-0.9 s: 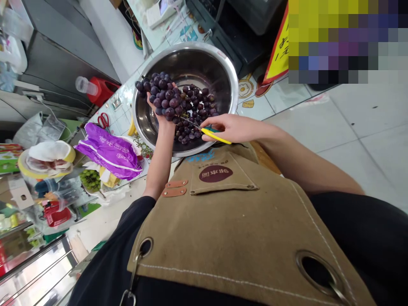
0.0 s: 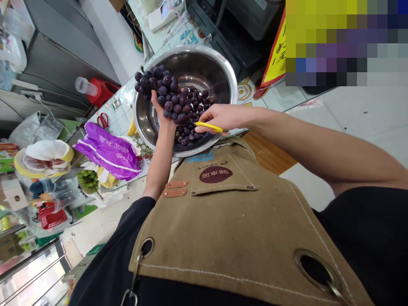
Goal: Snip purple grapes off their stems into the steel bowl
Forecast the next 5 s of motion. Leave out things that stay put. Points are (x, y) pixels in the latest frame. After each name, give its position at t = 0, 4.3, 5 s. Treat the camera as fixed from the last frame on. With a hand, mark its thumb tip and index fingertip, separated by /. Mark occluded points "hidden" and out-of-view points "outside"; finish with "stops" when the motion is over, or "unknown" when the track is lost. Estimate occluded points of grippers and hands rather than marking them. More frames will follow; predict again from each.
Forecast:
yellow and teal scissors: (201, 125) (193, 130) (202, 116)
left hand: (151, 91)/(177, 80) (159, 83)/(174, 83) (151, 83)/(163, 75)
right hand: (188, 133)/(199, 135) (191, 140)/(189, 133) (200, 102)/(188, 128)

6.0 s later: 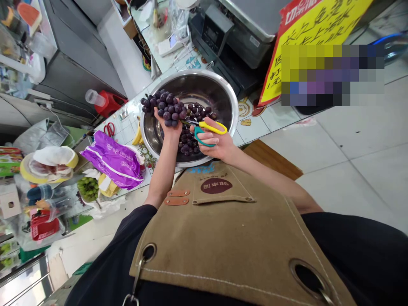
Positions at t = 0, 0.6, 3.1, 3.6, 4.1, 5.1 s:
yellow and teal scissors: (201, 127) (205, 135) (188, 138) (188, 135) (194, 134) (194, 136)
right hand: (202, 120)/(192, 127) (204, 129)/(195, 141) (177, 139)/(182, 147) (178, 131)/(184, 143) (183, 137)/(190, 142) (185, 140)/(189, 140)

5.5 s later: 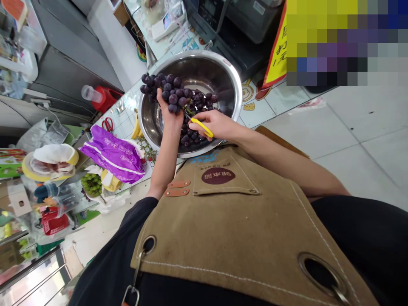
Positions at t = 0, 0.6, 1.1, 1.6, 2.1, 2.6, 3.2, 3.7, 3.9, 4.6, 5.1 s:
bunch of purple grapes: (168, 91) (170, 90) (171, 90) (169, 89) (169, 89) (173, 90) (178, 91) (172, 90) (170, 89) stops
yellow and teal scissors: (194, 122) (196, 124) (198, 122) (203, 129) (215, 128) (205, 121) (204, 116) (202, 118) (202, 117) (200, 117) (213, 98)
right hand: (184, 128)/(190, 129) (186, 131)/(194, 131) (185, 129)/(194, 129) (193, 132)/(201, 137) (211, 137)/(204, 136) (198, 133)/(201, 127) (196, 127)/(199, 126) (197, 111)/(194, 125) (195, 112)/(193, 124) (190, 122)/(192, 124) (203, 93)/(205, 108)

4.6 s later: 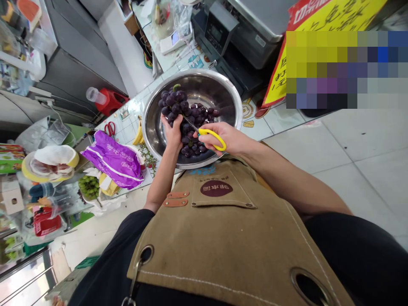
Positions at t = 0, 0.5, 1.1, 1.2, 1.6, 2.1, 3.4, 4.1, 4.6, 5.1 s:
yellow and teal scissors: (201, 133) (215, 118) (217, 125) (215, 132) (210, 136) (210, 133) (212, 121) (204, 132) (215, 134) (209, 140)
left hand: (178, 111)/(166, 105) (175, 112)/(165, 106) (173, 112)/(165, 104) (173, 112)/(164, 104) (181, 111)/(160, 104) (183, 113)/(162, 106) (179, 116)/(162, 107) (176, 117)/(152, 111) (162, 114)/(172, 104) (164, 118)/(177, 110)
right hand: (192, 138)/(194, 139) (206, 114)/(206, 125) (210, 124)/(212, 131) (207, 131)/(210, 138) (201, 148)/(212, 141) (205, 140)/(215, 133) (197, 123)/(212, 134) (191, 136)/(202, 141) (206, 138)/(207, 144) (203, 149)/(203, 146)

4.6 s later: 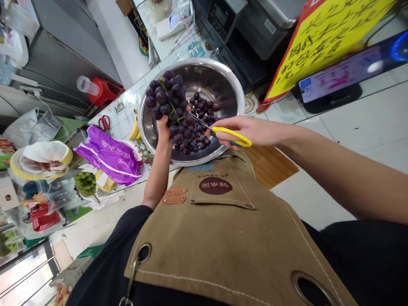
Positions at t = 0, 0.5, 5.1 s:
yellow and teal scissors: (216, 132) (210, 138) (207, 138)
left hand: (159, 109)/(171, 97) (162, 114)/(176, 104) (149, 108)/(181, 104)
right hand: (207, 136)/(207, 142) (203, 148)/(203, 143) (200, 143)/(201, 151)

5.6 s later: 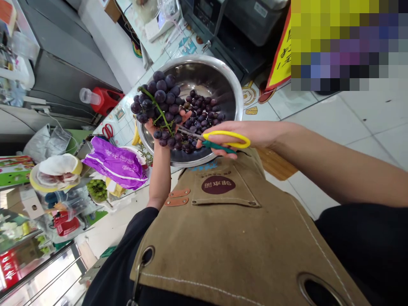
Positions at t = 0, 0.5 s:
yellow and teal scissors: (208, 139) (195, 138)
left hand: (143, 116)/(170, 98) (151, 108)/(176, 97)
right hand: (199, 144)/(201, 152) (182, 139)/(193, 150)

